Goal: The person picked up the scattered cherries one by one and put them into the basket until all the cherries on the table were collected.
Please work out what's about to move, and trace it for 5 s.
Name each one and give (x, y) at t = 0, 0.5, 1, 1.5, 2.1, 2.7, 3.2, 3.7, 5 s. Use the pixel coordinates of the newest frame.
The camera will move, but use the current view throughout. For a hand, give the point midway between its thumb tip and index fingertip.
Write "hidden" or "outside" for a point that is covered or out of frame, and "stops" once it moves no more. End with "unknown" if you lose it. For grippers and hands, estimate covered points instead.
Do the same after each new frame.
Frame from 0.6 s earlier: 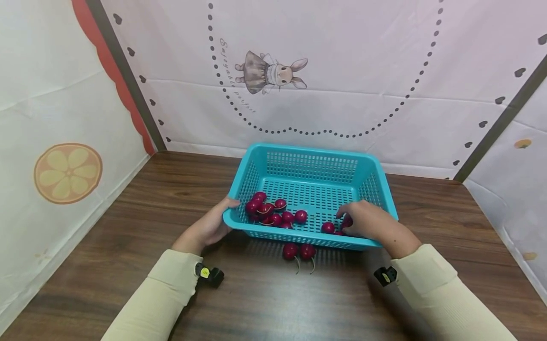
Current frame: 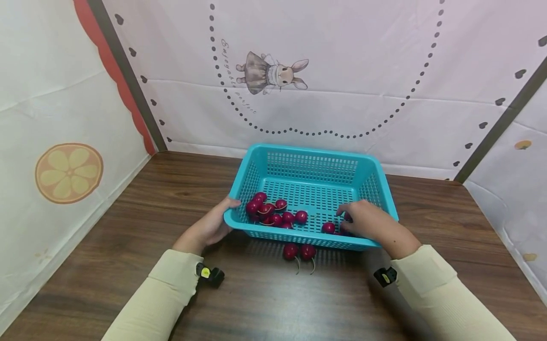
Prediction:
right hand: (326, 220) (336, 202) (324, 212) (299, 244) (280, 268) (283, 266) (286, 266) (290, 266) (290, 270)

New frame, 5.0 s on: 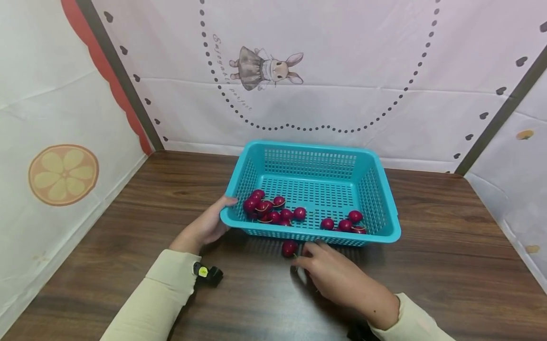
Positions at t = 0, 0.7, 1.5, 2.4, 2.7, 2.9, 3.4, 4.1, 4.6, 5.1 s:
dark red cherry: hidden hidden hidden (309, 270) (319, 246) (330, 225) (343, 207) (340, 211) (336, 213) (336, 214)
right hand: (289, 268) (288, 269) (289, 270) (283, 265) (294, 242) (304, 223) (318, 206) (317, 210) (314, 214) (314, 217)

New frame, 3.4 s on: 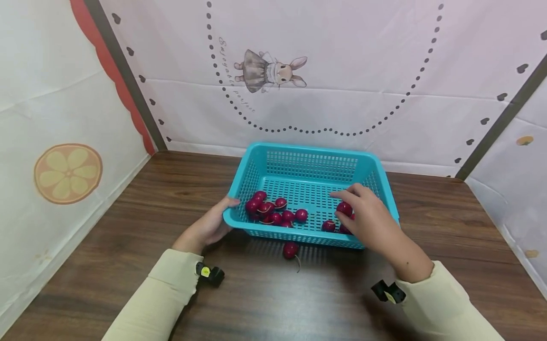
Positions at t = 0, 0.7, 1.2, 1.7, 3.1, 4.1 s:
dark red cherry: (344, 209) (341, 213) (338, 215) (337, 216) (336, 223) (336, 223)
right hand: (320, 208) (318, 212) (316, 215) (315, 218) (304, 211) (261, 278)

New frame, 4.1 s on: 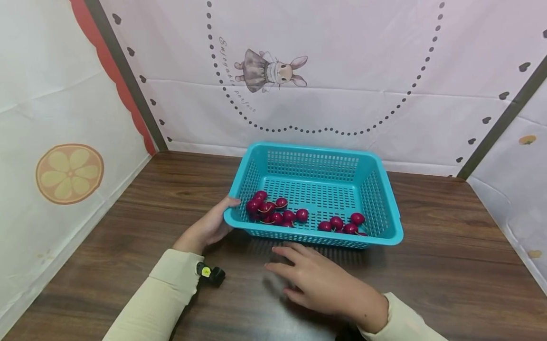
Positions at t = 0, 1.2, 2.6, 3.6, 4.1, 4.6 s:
dark red cherry: hidden (293, 254) (295, 274) (317, 216) stops
right hand: (262, 278) (274, 266) (281, 274) (300, 219) (304, 213) (301, 220)

